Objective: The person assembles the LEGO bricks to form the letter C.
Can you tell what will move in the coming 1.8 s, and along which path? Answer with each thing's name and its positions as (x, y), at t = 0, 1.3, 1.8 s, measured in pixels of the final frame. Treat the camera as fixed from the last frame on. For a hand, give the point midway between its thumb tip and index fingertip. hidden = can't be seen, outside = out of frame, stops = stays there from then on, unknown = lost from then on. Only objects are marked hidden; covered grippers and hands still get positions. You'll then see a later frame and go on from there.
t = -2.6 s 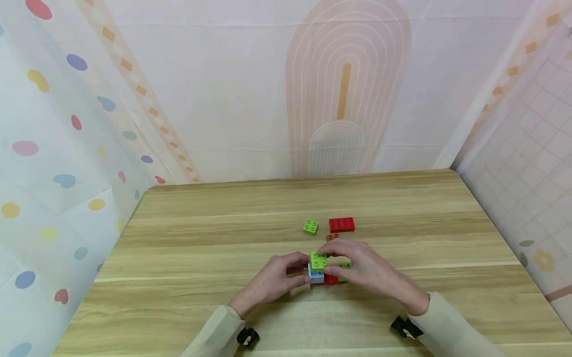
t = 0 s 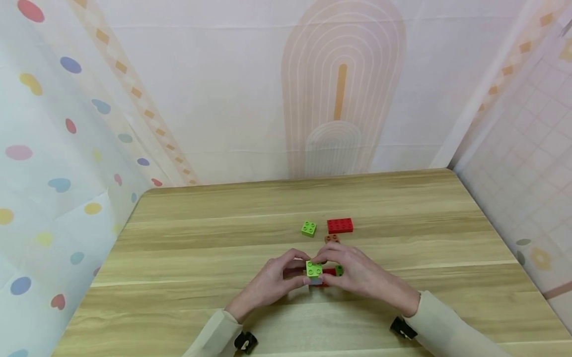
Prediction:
right hand: (301, 270) (306, 260) (317, 243)

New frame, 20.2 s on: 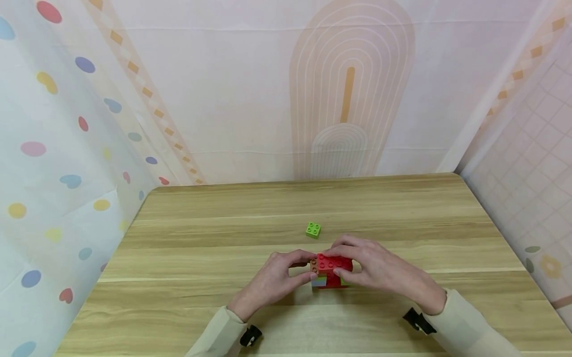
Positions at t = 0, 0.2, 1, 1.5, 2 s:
right hand: (315, 263) (315, 264) (317, 264) (315, 262) (328, 242)

